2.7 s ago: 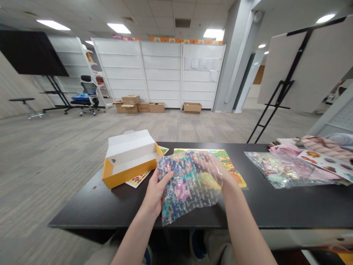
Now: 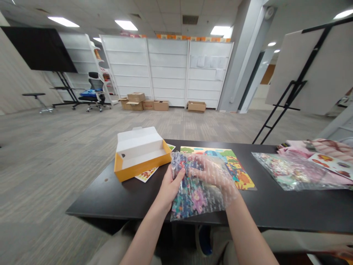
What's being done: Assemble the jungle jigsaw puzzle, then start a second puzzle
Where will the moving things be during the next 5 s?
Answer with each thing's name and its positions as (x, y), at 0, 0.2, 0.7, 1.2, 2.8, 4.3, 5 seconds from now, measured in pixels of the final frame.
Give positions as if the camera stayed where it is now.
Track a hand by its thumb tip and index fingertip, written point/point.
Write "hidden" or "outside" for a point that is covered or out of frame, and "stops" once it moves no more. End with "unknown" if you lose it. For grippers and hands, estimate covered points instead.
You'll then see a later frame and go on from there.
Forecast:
clear printed plastic bag: (200, 185) (199, 184) (196, 182) (174, 178) (187, 180) (160, 149) (167, 150)
bunch of colorful jigsaw pieces: (188, 190) (187, 187) (186, 186) (165, 185) (175, 186) (149, 160) (153, 160)
left hand: (185, 168)/(183, 162) (184, 167)/(181, 162) (181, 167)/(178, 160) (162, 165)/(157, 160) (173, 165)/(170, 158) (155, 163)/(152, 157) (158, 164)/(158, 160)

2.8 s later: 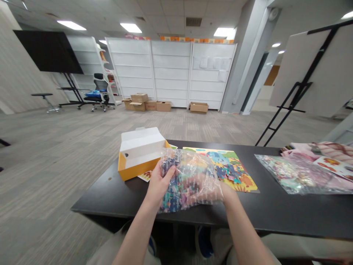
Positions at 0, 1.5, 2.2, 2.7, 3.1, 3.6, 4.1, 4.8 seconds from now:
clear printed plastic bag: (189, 180) (163, 149) (169, 151) (183, 160) (198, 169) (205, 177) (195, 167) (175, 153)
bunch of colorful jigsaw pieces: (178, 186) (152, 160) (156, 160) (167, 165) (181, 173) (187, 178) (187, 172) (167, 167)
left hand: (176, 165)/(173, 158) (158, 163)/(155, 157) (161, 164)/(161, 160) (170, 170)/(170, 164) (185, 178)/(184, 167) (190, 184)/(189, 170) (183, 174)/(180, 167) (164, 166)/(164, 159)
right hand: (185, 204)/(185, 197) (212, 155)/(211, 156) (193, 169)/(190, 165) (212, 159)/(213, 161) (198, 169)/(193, 165) (191, 172)/(188, 166) (202, 160)/(200, 158) (197, 164)/(196, 160)

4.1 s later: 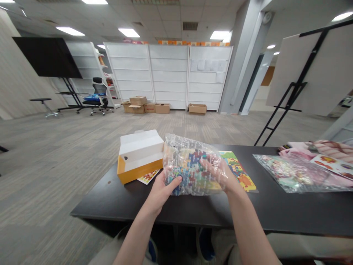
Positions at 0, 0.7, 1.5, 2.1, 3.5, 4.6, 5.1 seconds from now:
clear printed plastic bag: (194, 168) (173, 155) (196, 170) (185, 164) (193, 167) (200, 177) (177, 160)
bunch of colorful jigsaw pieces: (186, 174) (166, 169) (183, 183) (185, 175) (185, 180) (185, 182) (216, 173)
left hand: (182, 176)/(179, 169) (163, 168)/(163, 161) (183, 181)/(183, 168) (177, 174)/(174, 166) (177, 170)/(180, 166) (171, 169)/(175, 163) (153, 162)/(159, 158)
right hand: (201, 161)/(198, 159) (196, 165)/(195, 161) (198, 176)/(193, 177) (201, 169)/(198, 163) (197, 175)/(191, 172) (177, 187)/(171, 170) (227, 163)/(228, 161)

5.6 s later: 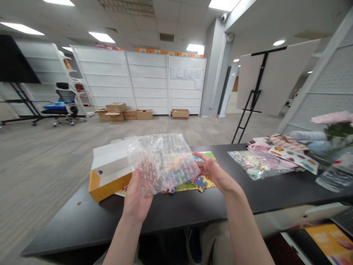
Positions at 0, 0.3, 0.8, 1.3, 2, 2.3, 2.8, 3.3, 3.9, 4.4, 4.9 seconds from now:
clear printed plastic bag: (163, 163) (180, 158) (256, 160) (260, 158) (265, 158) stops
dark blue jigsaw piece: hidden hidden hidden hidden hidden hidden hidden hidden hidden (182, 169) (187, 156)
left hand: (140, 169)/(146, 162) (165, 167)/(165, 160) (187, 173)/(184, 166) (179, 175)/(178, 170) (165, 182)/(163, 179) (171, 183)/(170, 179) (183, 187)/(174, 171) (180, 187)/(171, 174) (172, 178)/(172, 170) (183, 175)/(184, 165) (187, 153)/(186, 158)
right hand: (205, 158)/(191, 156) (207, 157)/(210, 150) (281, 158)/(285, 153) (241, 166)/(236, 164) (249, 163)/(243, 159) (218, 151)/(215, 148) (211, 159)/(215, 161) (212, 163)/(218, 162) (210, 162)/(212, 161) (210, 159)/(210, 160) (188, 156)/(188, 154)

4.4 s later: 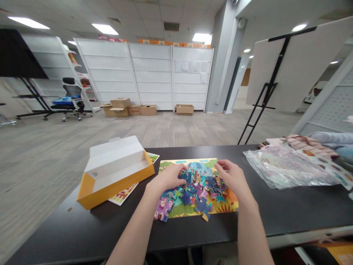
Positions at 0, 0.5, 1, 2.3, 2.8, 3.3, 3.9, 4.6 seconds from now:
dark blue jigsaw piece: (184, 174) (189, 163) (213, 158) (214, 160) stops
blue patterned jigsaw piece: hidden hidden hidden hidden (186, 175) (191, 168) (190, 164) (196, 158)
left hand: (184, 181)/(186, 169) (190, 159)/(188, 164) (180, 168)/(179, 169) (189, 182)/(189, 170) (188, 183)/(190, 170) (189, 177)/(194, 160) (188, 168)/(185, 158) (187, 168)/(185, 160)
right hand: (216, 165)/(216, 165) (190, 162)/(190, 160) (213, 156)/(214, 156) (216, 163)/(212, 159) (216, 159)/(212, 156) (193, 166)/(193, 166) (193, 166)/(195, 162) (201, 156)/(201, 153)

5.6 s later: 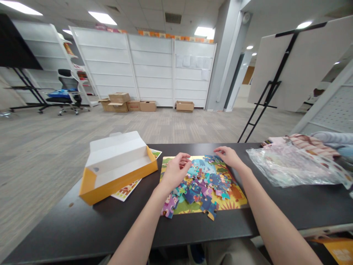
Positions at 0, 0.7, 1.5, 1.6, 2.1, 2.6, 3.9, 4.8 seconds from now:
left hand: (191, 163)/(191, 159) (192, 164)/(192, 162) (192, 164)/(192, 164) (192, 165)/(192, 163) (192, 165)/(193, 164) (192, 165)/(193, 164) (183, 165)/(183, 163) (177, 167)/(177, 161)
right hand: (216, 154)/(214, 154) (211, 161)/(209, 158) (214, 162)/(208, 157) (215, 162)/(209, 157) (219, 164)/(212, 160) (218, 164)/(215, 163) (218, 161)/(215, 159) (216, 158)/(215, 155)

